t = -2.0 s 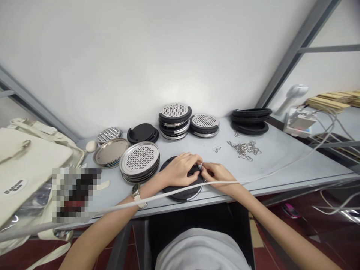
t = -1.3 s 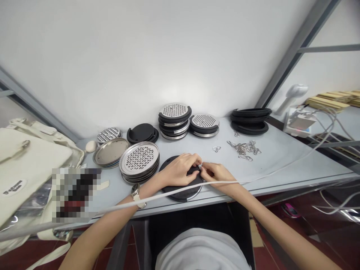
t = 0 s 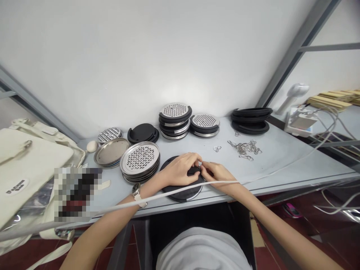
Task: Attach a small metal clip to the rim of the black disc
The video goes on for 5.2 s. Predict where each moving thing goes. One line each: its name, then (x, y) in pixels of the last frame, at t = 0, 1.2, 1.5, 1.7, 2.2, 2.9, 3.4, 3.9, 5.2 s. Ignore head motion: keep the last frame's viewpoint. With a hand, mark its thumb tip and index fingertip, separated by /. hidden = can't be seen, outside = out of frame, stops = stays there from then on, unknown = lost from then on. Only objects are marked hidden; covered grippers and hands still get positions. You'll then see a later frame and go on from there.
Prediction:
left hand: (198, 173)/(202, 165) (198, 173)/(205, 162) (198, 173)/(205, 160) (198, 173)/(205, 159) (199, 173)/(204, 158) (198, 173)/(204, 159) (198, 172)/(205, 160) (194, 165)/(200, 156) (199, 170)/(201, 165)
right hand: (201, 169)/(201, 173) (202, 170)/(203, 175) (202, 170)/(204, 175) (202, 170)/(205, 176) (203, 170)/(207, 176) (202, 169)/(207, 176) (202, 169)/(207, 175) (204, 166)/(209, 173) (202, 167)/(203, 174)

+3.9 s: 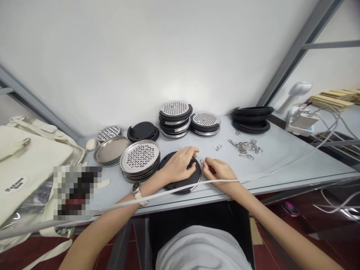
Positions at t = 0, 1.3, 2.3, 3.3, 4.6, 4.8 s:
left hand: (194, 164)/(200, 154) (199, 169)/(201, 164) (201, 168)/(201, 164) (199, 167)/(201, 164) (199, 168)/(206, 164) (200, 168)/(206, 164)
right hand: (204, 165)/(209, 172) (202, 166)/(203, 173) (202, 166)/(203, 172) (202, 166)/(203, 172) (202, 168)/(201, 171) (202, 167)/(200, 171)

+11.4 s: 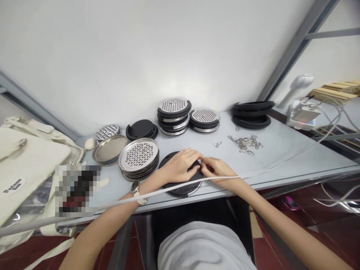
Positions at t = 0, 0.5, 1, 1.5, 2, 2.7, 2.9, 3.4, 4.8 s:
right hand: (202, 166)/(202, 169) (202, 166)/(201, 169) (202, 165)/(200, 169) (202, 165)/(199, 168) (202, 164)/(199, 168) (202, 165)/(200, 169) (202, 165)/(203, 171) (201, 165)/(207, 175) (201, 161)/(202, 170)

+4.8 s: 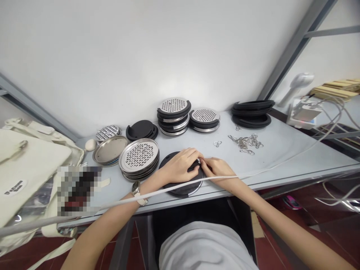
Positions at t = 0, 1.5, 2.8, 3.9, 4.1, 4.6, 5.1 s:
right hand: (201, 161)/(203, 170) (202, 163)/(197, 163) (202, 165)/(202, 171) stops

